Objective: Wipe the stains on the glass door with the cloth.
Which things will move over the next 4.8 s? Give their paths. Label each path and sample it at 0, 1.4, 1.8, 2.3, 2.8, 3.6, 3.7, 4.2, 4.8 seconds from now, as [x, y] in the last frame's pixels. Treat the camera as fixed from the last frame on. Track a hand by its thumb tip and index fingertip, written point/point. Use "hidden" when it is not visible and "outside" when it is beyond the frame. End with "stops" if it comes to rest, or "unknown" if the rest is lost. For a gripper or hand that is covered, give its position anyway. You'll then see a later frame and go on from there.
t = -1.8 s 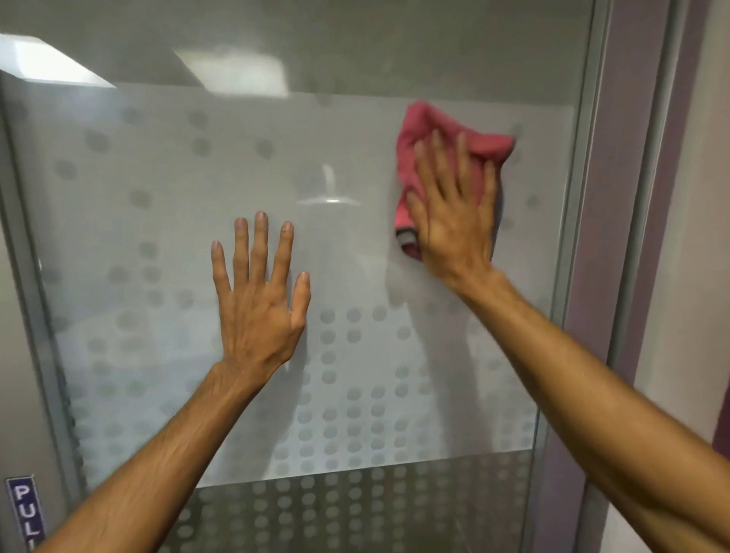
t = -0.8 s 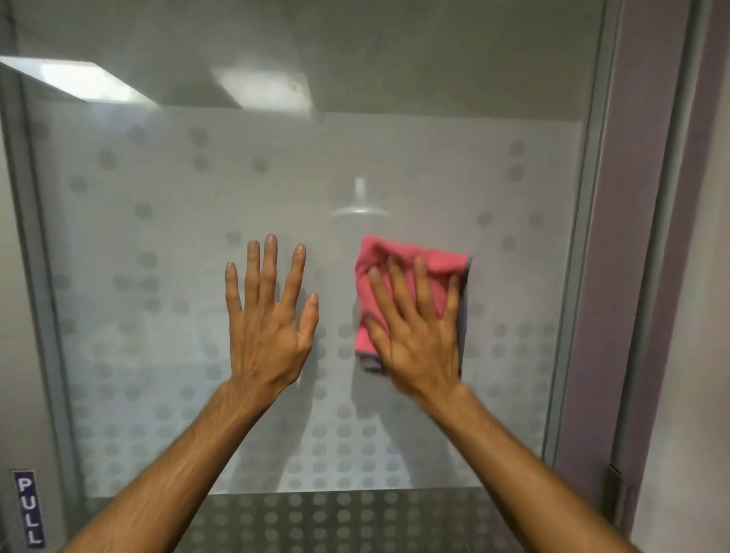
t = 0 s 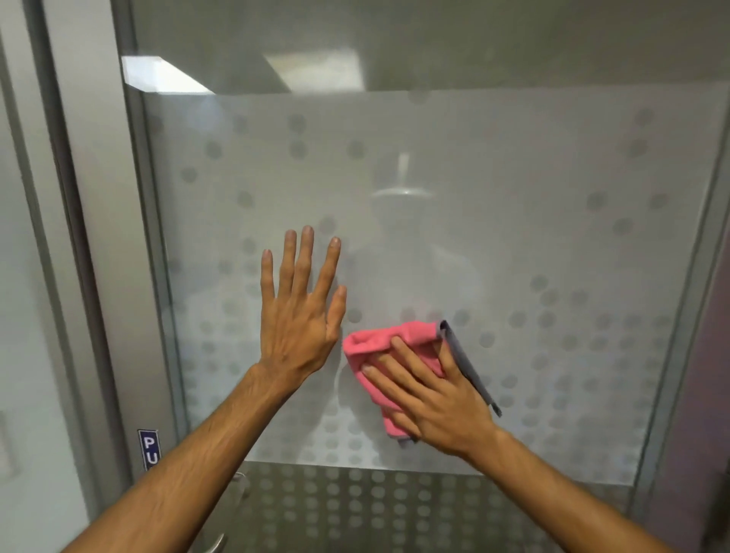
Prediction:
pink cloth with grey edge: [401, 367] [356, 210] [327, 152] [335, 191] [298, 168] [426, 144] [449, 141] [384, 354] [559, 179]
left hand: [334, 286]/[325, 241] [258, 252]/[243, 203] [238, 241]/[223, 193] [233, 255]/[214, 202] [234, 254]/[217, 203] [245, 285]/[226, 236] [252, 288]/[233, 240] [320, 304]/[309, 257] [378, 292]/[360, 244]
right hand: [395, 394]/[375, 358] [352, 231]/[342, 191] [295, 203]/[292, 147] [335, 226]/[313, 185] [278, 218]/[266, 169] [402, 169]/[419, 118] [416, 156]/[448, 110] [388, 381]/[361, 350] [516, 218]/[544, 174]

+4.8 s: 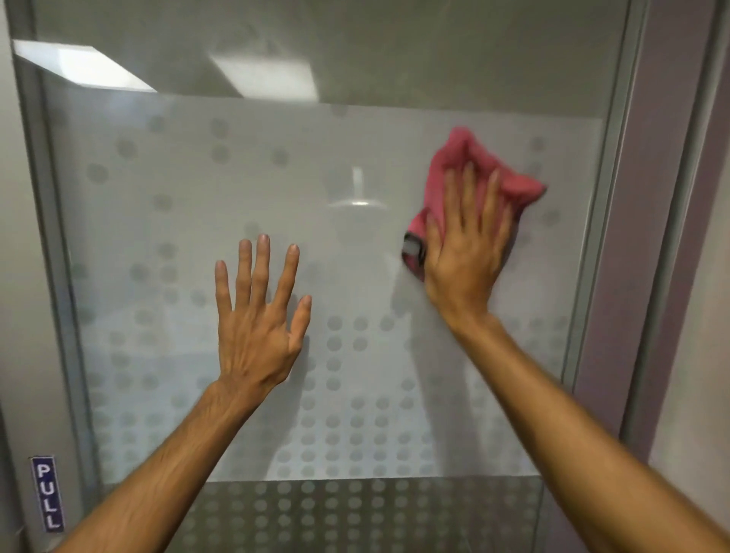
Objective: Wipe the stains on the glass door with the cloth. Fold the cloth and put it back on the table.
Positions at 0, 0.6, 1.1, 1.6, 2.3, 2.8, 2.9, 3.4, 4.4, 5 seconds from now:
pink cloth with grey edge: [465, 194] [367, 396] [279, 506] outside outside outside hidden hidden hidden hidden
left hand: [301, 299]/[282, 251] [335, 395]/[319, 361] [268, 449]/[276, 435] outside outside unknown
right hand: [431, 228]/[454, 189] [375, 416]/[356, 388] [305, 497]/[332, 431] outside/[168, 552] outside outside outside unknown

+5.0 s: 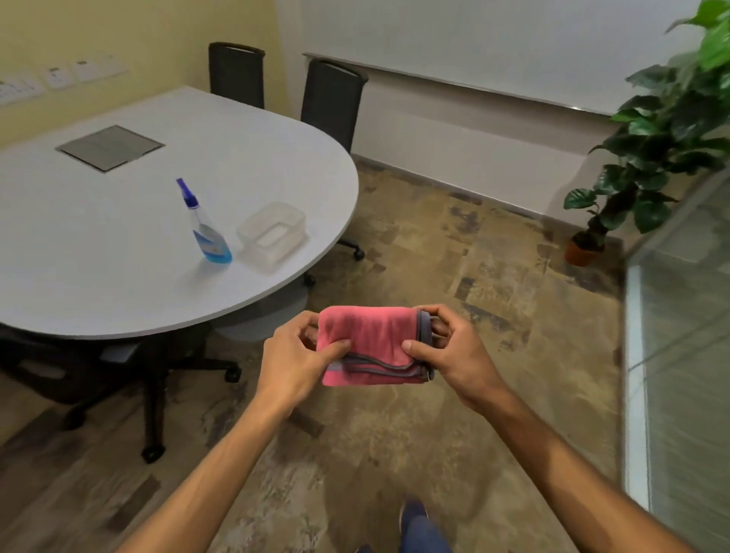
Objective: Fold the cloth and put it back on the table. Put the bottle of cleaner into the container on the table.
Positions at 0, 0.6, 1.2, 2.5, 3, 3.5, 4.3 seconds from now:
pink cloth with grey edge: [372, 344] [339, 196] [298, 150] [269, 183] [273, 190] [274, 190] [263, 172]
left hand: [350, 340]/[334, 328] [322, 232]/[308, 217] [282, 199]/[283, 188] [270, 205]/[274, 200] [281, 206]/[277, 204] [276, 225]/[274, 214] [254, 211]/[252, 201]
right hand: [402, 346]/[410, 317] [363, 234]/[364, 214] [324, 183]/[322, 184] [289, 223]/[280, 223] [291, 228]/[284, 230] [284, 222]/[287, 226] [264, 196]/[264, 205]

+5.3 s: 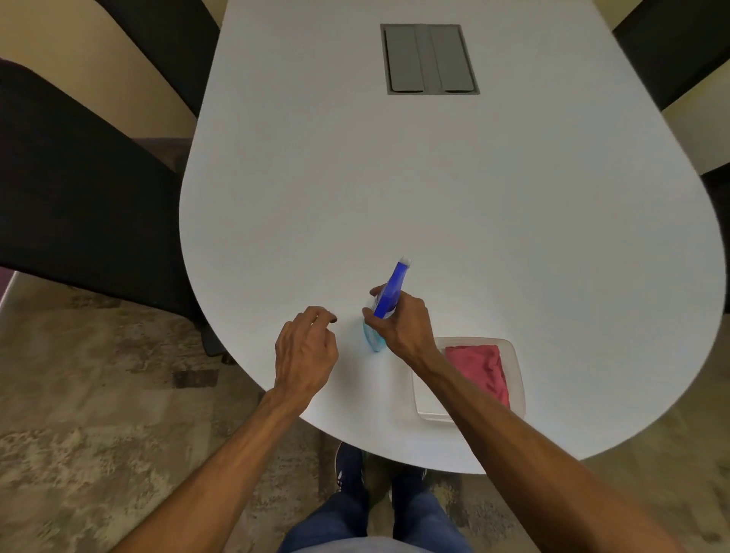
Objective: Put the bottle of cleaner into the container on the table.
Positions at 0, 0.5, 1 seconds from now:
blue spray bottle of cleaner: [382, 311] [459, 336] [452, 360]
left hand: [324, 334]/[330, 321] [366, 337]/[375, 321] [398, 350]/[391, 317]
right hand: [364, 314]/[377, 300] [440, 329]/[458, 312] [432, 356]/[448, 349]

